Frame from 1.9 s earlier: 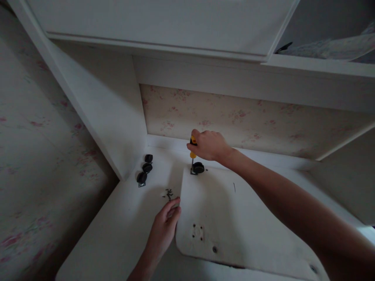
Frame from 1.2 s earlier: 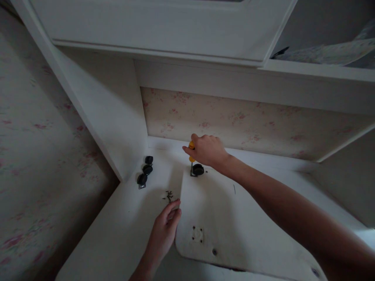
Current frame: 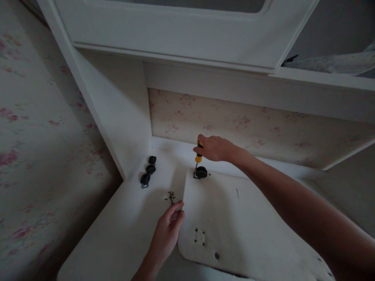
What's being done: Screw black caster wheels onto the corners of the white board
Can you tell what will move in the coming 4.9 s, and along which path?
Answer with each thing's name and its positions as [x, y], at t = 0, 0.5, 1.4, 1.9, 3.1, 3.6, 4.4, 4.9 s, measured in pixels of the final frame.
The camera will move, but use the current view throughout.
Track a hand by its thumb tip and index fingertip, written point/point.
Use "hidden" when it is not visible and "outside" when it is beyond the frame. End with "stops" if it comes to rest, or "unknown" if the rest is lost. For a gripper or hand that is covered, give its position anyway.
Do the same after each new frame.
left hand: [182, 211]/[184, 204] [183, 212]/[184, 205] [184, 212]/[184, 205] [183, 212]/[185, 204] [184, 212]/[185, 205] [184, 212]/[185, 205] [184, 212]/[185, 205] [172, 208]/[173, 203]
right hand: [195, 149]/[199, 145] [196, 153]/[200, 147] [202, 151]/[205, 147] [202, 155]/[204, 150] [198, 156]/[201, 152] [207, 155]/[209, 152] [202, 159]/[200, 151] [204, 159]/[201, 152]

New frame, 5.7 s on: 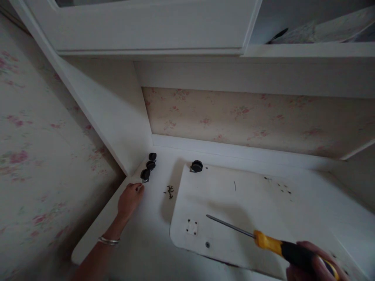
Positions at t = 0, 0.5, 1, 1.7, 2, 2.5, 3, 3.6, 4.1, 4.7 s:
yellow and black screwdriver: hidden hidden [286, 237] [279, 229] [277, 233] [274, 257] [275, 259] [274, 258] [261, 254] [249, 252]
black caster wheel: [145, 175] [145, 175] [147, 171] [146, 170] [154, 175] [192, 219] [194, 218] stops
left hand: [143, 186]/[143, 185] [149, 177]/[145, 181] [149, 177]/[145, 181] [148, 174]/[145, 176] [157, 182]/[154, 185] [191, 229]/[189, 239] [192, 229]/[191, 238] [189, 232]/[189, 231] [181, 233]/[184, 232] [188, 240]/[192, 234]

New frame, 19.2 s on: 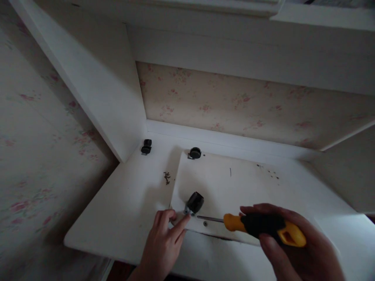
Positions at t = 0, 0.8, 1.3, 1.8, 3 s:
yellow and black screwdriver: hidden [220, 216] [203, 221] [205, 215] [210, 218]

